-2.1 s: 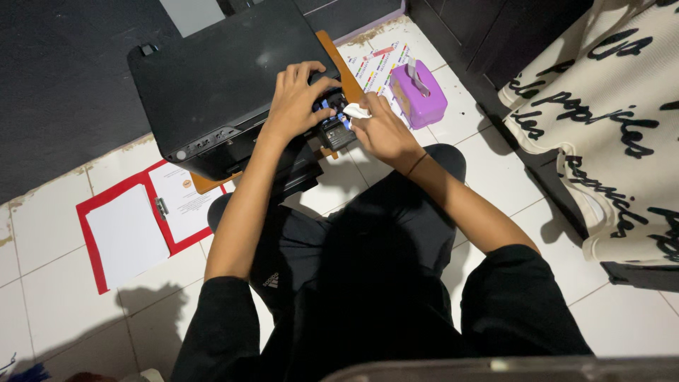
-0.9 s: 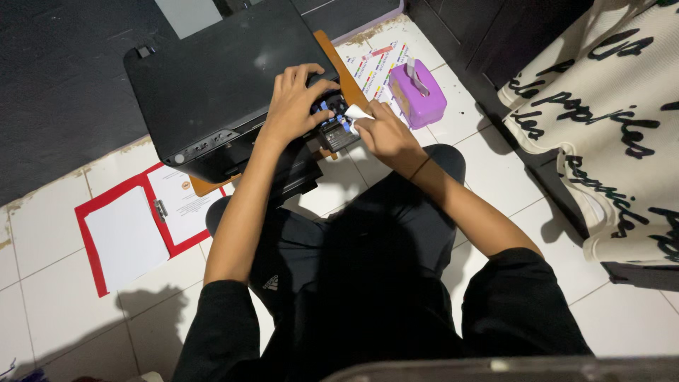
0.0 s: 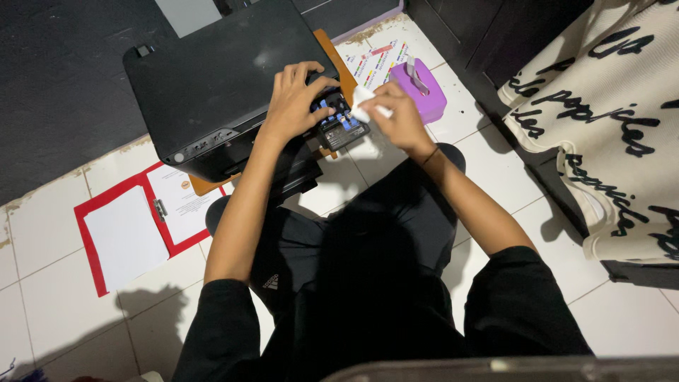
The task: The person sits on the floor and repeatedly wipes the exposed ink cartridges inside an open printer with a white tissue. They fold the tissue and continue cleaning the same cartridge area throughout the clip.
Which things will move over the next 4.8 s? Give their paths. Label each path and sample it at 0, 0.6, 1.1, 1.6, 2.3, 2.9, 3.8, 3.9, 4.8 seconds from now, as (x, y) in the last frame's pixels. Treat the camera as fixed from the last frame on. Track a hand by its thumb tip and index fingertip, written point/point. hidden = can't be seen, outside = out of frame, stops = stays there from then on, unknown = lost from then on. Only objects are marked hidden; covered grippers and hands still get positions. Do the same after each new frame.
white tissue: (362, 103) (349, 112) (346, 110) (340, 99) (337, 108) (348, 97) (338, 103) (336, 103) (353, 92)
left hand: (332, 115)/(335, 86) (329, 109)/(332, 84) (316, 90)/(320, 57) (311, 83)/(315, 57) (312, 84)/(319, 64) (311, 83)/(318, 65) (310, 83)/(318, 65) (310, 83)/(318, 64) (336, 89)/(340, 79)
right hand: (366, 111)/(362, 107) (360, 125)/(361, 127) (355, 121)/(357, 121) (339, 101)/(332, 89) (339, 110)/(336, 110) (349, 98)/(347, 94) (337, 104)/(334, 101) (336, 104)/(334, 102) (354, 82)/(344, 81)

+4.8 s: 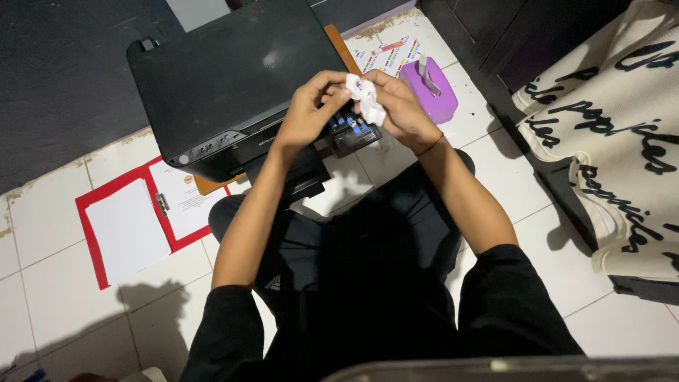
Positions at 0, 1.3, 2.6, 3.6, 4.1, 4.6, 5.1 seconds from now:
white tissue: (364, 97) (380, 83) (337, 113) (335, 114) (344, 122) (340, 126) (332, 109)
left hand: (347, 93)/(352, 82) (326, 92)/(322, 73) (315, 87)/(314, 68) stops
right hand: (366, 86)/(356, 85) (375, 77)/(373, 61) (340, 115)/(338, 114) (340, 110)/(337, 112) (344, 123)/(341, 122) (341, 128)/(343, 120) (346, 130)/(351, 121)

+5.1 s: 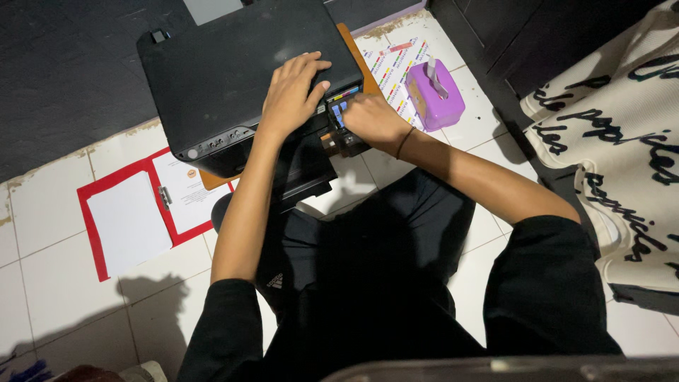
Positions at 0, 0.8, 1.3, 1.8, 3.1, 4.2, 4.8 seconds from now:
white tissue: (343, 107) (359, 105) (354, 115) (336, 108) (351, 124) (364, 90) (356, 98)
left hand: (327, 85)/(326, 64) (327, 85)/(326, 65) (326, 85)/(326, 65) (326, 85)/(326, 65) (326, 85)/(325, 64) (379, 118)/(358, 60) (346, 94)/(333, 59)
right hand: (356, 129)/(361, 120) (356, 107)/(361, 104) (352, 120)/(354, 115) (350, 121)/(349, 117) (356, 124)/(356, 117) (376, 87)/(372, 71) (366, 95)/(361, 86)

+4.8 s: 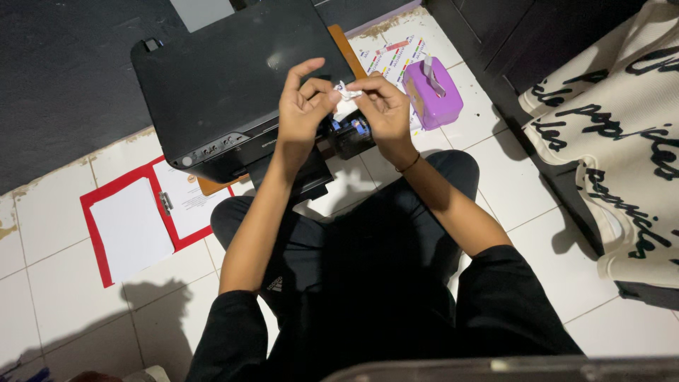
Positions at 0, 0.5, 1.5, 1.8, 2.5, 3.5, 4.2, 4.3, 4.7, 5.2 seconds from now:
white tissue: (346, 100) (343, 93) (355, 88) (339, 111) (340, 118) (344, 116) (335, 113) (335, 112) (339, 127) (338, 133)
left hand: (335, 96)/(321, 63) (332, 86)/(325, 63) (318, 73)/(311, 49) (306, 90)/(303, 64) (306, 91)/(302, 68) stops
right hand: (356, 97)/(350, 88) (345, 107)/(349, 95) (359, 93)/(353, 85) (343, 110)/(337, 107) (344, 115)/(338, 116) (346, 114)/(341, 117) (338, 112)/(335, 109) (337, 110)/(335, 105) (342, 122)/(339, 121) (337, 124)/(332, 114)

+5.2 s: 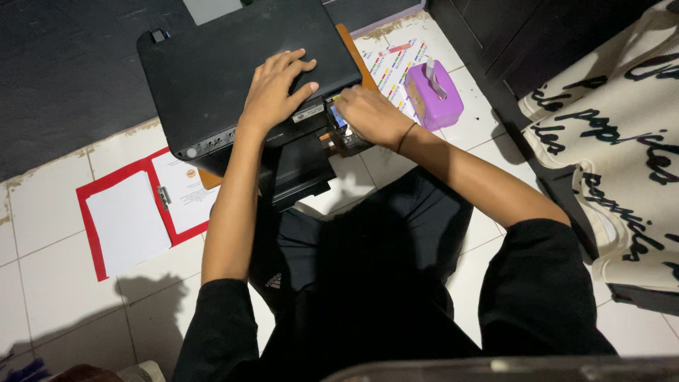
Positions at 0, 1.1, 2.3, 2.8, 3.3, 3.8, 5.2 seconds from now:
white tissue: (347, 129) (347, 129) (347, 125) (346, 119) (345, 121) (342, 112) (350, 117)
right hand: (347, 121)/(341, 111) (351, 121)/(350, 118) (354, 127)/(344, 126) (350, 121)/(346, 109) (349, 125)/(344, 114) (344, 114)/(340, 105) (351, 116)/(347, 114)

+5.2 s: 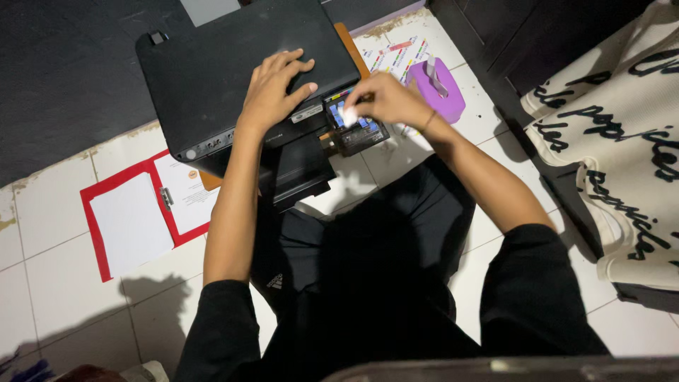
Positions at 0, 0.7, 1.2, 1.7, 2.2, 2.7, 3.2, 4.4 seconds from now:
white tissue: (349, 116) (366, 79) (344, 111) (385, 84) (388, 93) (373, 127) (393, 112) (354, 123)
left hand: (315, 88)/(310, 65) (316, 87)/(310, 62) (315, 88)/(309, 66) (342, 103)/(336, 95) (348, 105)/(339, 101) (350, 115)/(344, 111) (349, 137)/(350, 134) (298, 72)/(301, 55)
right hand: (350, 115)/(346, 113) (371, 83)/(367, 76) (349, 112)/(346, 109) (390, 82)/(387, 73) (394, 92)/(392, 83) (374, 131)/(373, 121) (400, 112)/(396, 105) (354, 122)/(349, 121)

